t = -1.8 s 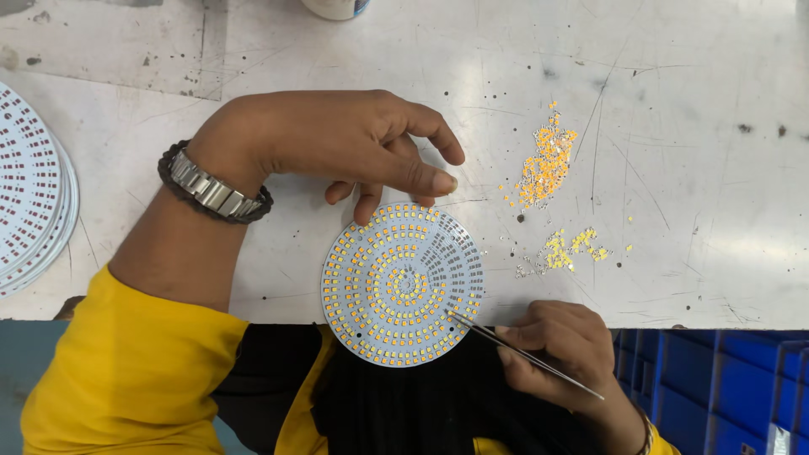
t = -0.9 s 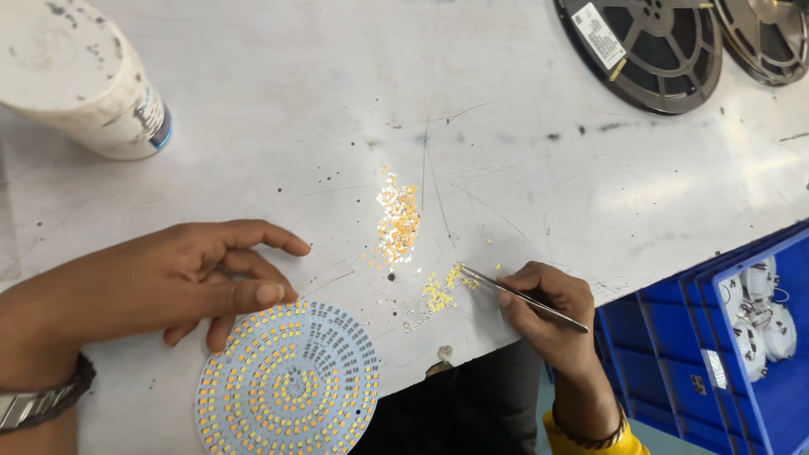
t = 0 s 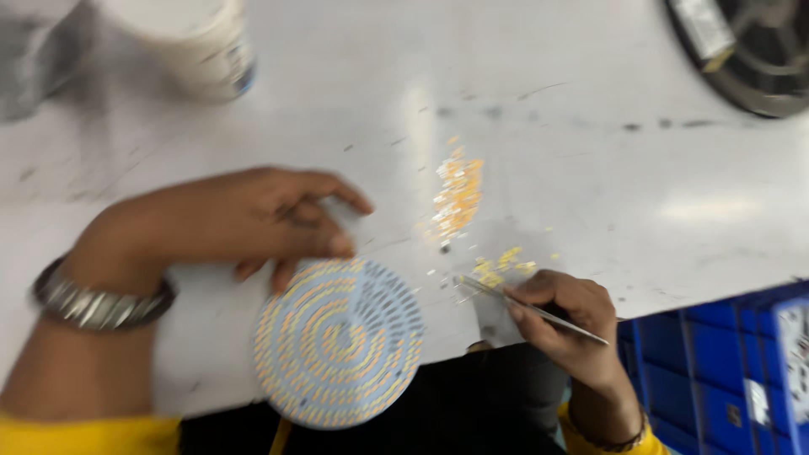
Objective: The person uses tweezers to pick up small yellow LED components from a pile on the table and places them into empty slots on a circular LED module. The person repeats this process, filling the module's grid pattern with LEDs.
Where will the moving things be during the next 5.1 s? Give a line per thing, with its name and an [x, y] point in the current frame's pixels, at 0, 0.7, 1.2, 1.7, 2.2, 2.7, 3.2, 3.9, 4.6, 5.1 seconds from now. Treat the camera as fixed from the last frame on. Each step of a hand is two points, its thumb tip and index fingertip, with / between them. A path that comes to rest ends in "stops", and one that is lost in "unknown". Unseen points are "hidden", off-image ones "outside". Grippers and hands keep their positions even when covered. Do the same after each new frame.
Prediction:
metal tweezers: [533, 310] [474, 366] [570, 323] [550, 337] [564, 338] [567, 337] [578, 327] [487, 337] [515, 330] [537, 319]
left hand: [352, 249]/[368, 215] [353, 248]/[364, 211] [348, 247]/[361, 219] [349, 253]/[350, 222] [343, 256]/[343, 224] [346, 258]/[345, 224] [349, 253]/[364, 220] [352, 242]/[368, 204] [355, 244]/[370, 204] [346, 223]/[373, 178]
right hand: [509, 309]/[515, 301] [448, 371]/[456, 356] [544, 313]/[553, 308] [525, 332]/[536, 327] [540, 330]/[553, 326] [542, 328]/[552, 322] [550, 316]/[559, 309] [466, 347]/[473, 337] [492, 337]/[495, 322] [525, 317]/[519, 311]

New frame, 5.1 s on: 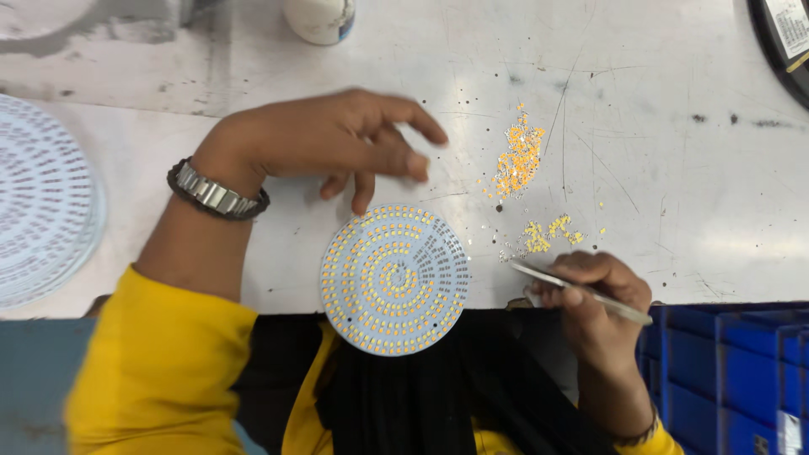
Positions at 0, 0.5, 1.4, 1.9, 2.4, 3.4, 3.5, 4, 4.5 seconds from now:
metal tweezers: [582, 292] [625, 252] [562, 307] [560, 310] [556, 298] [546, 269] [545, 267] [513, 345] [511, 353]
round LED board with yellow chips: [393, 281] [393, 281] [397, 248] stops
left hand: [422, 168]/[443, 137] [326, 380]/[333, 361] [327, 265]/[275, 299] [357, 110]/[356, 130] [341, 140]/[338, 156] [380, 140]/[369, 157] [379, 138]/[372, 154] [397, 130]/[390, 145] [402, 128]/[391, 141]
right hand: [570, 289]/[564, 284] [612, 244]/[611, 240] [540, 303]/[552, 301] [535, 300]/[543, 293] [533, 287]/[546, 282] [524, 257]/[532, 249] [523, 259]/[531, 248] [492, 333]/[506, 329] [488, 338]/[501, 333]

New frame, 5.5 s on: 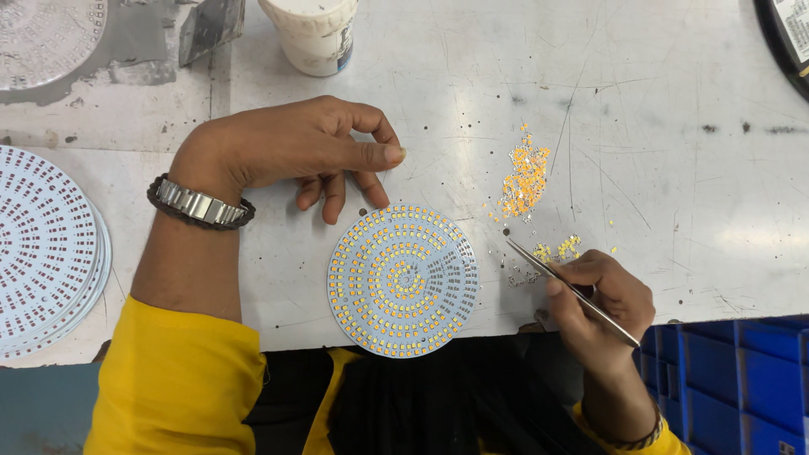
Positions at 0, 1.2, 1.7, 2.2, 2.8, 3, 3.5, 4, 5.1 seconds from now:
metal tweezers: [571, 292] [576, 319] [642, 292] [634, 288] [647, 293] [553, 334] [508, 328] [582, 319] [539, 241]
round LED board with yellow chips: [403, 282] [403, 282] [403, 282] [403, 282] [403, 282] [403, 282] [403, 282] [403, 282] [375, 225]
single yellow LED chip: [611, 224] [611, 224] [611, 224] [611, 230] [615, 227] [489, 284] [431, 294] hidden hidden
left hand: [398, 156]/[389, 170] [379, 165]/[373, 174] [349, 179]/[343, 180] [335, 178]/[327, 178] [377, 170]/[366, 174] [395, 156]/[389, 165] [409, 152]/[396, 163] [420, 149]/[401, 159] [375, 80]/[371, 90]
right hand: [554, 275]/[561, 272] [552, 306]/[566, 302] [622, 279]/[628, 276] [616, 277]/[620, 271] [635, 278]/[636, 275] [533, 320]/[540, 317] [481, 324]/[489, 309] [571, 316]/[565, 312] [566, 238]/[554, 260]

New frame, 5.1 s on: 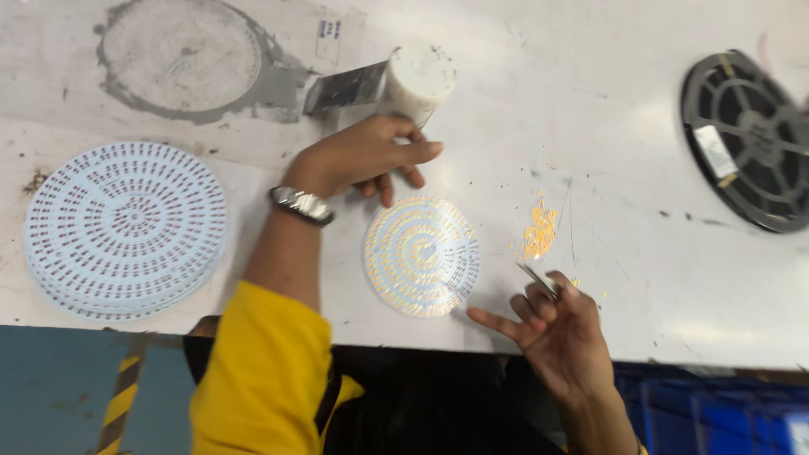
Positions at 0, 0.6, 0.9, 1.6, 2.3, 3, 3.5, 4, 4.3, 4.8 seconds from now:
metal tweezers: [546, 287] [550, 387] [567, 355] [609, 322] [620, 270] [581, 281] [573, 297] [568, 326] [543, 326] [550, 311]
small pile of yellow LED chips: [569, 296] [569, 296] [569, 296] [581, 296] [597, 287] [597, 287] [597, 287] [597, 287] [597, 287] hidden
left hand: [435, 149]/[420, 155] [369, 159]/[370, 167] [381, 163]/[374, 171] [393, 163]/[385, 172] [380, 168]/[375, 174] [383, 171]/[378, 177] [384, 170]/[378, 174] [388, 168]/[382, 176] [393, 166]/[386, 175] [404, 163]/[394, 174]
right hand: [568, 286]/[558, 303] [546, 401]/[540, 390] [552, 352]/[545, 343] [603, 311]/[589, 294] [607, 270]/[592, 251] [558, 289]/[549, 275] [550, 300]/[550, 292] [537, 312]/[548, 309] [528, 326]/[525, 310] [529, 310]/[534, 299]

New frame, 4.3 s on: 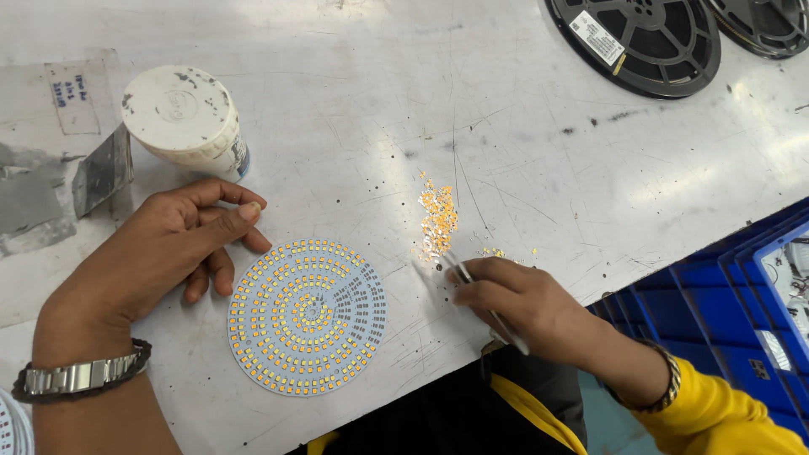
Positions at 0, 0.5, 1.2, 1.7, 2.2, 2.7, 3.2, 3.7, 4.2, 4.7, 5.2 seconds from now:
metal tweezers: [485, 303] [488, 283] [516, 281] [500, 278] [480, 275] [512, 258] [501, 266] [523, 269] [504, 278] [510, 249] [516, 268]
left hand: [248, 208]/[256, 214] [255, 201]/[262, 211] [260, 202]/[263, 211] [259, 201]/[264, 212] [259, 201]/[264, 214] [264, 196]/[265, 213] [265, 196]/[264, 212] stops
right hand: [472, 308]/[461, 296] [468, 290]/[466, 279] [488, 285]/[496, 280] [471, 283]/[480, 276] [455, 277]/[468, 271] [485, 261]/[499, 254] [473, 268]/[491, 267] [491, 275]/[508, 264] [486, 275]/[495, 278] [494, 245]/[504, 252] [494, 264]/[505, 265]

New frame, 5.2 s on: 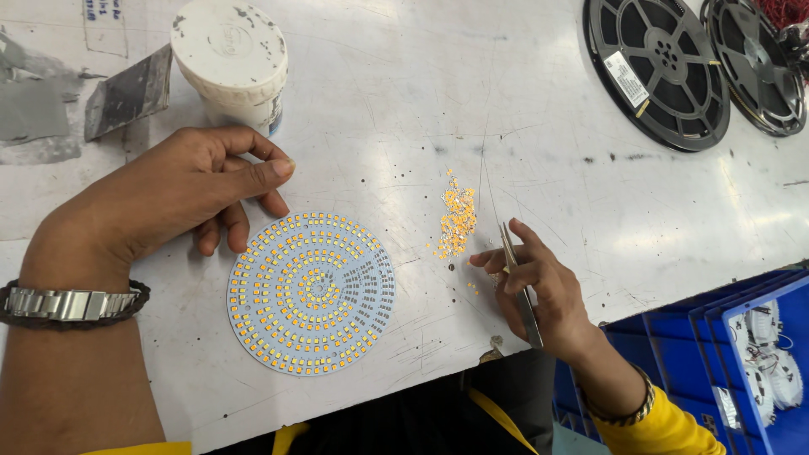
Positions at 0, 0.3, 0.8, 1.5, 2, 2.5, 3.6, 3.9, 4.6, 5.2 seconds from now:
metal tweezers: [521, 284] [517, 281] [520, 300] [498, 290] [499, 288] [520, 290] [500, 280] [510, 270] [553, 316] [588, 303]
left hand: [294, 163]/[281, 182] [292, 163]/[282, 182] [291, 164]/[280, 181] [294, 163]/[283, 182] [292, 163]/[282, 180] [291, 162]/[281, 182] [292, 163]/[282, 182] [292, 163]/[282, 182] [291, 164]/[280, 181] [272, 167]/[271, 180]
right hand: [497, 278]/[512, 279] [494, 283]/[506, 279] [498, 304]/[515, 301] [480, 294]/[487, 285] [484, 294]/[490, 289] [506, 279]/[509, 281] [480, 281]/[495, 278] [491, 262]/[506, 263] [523, 302]/[543, 302] [560, 286]/[555, 272]

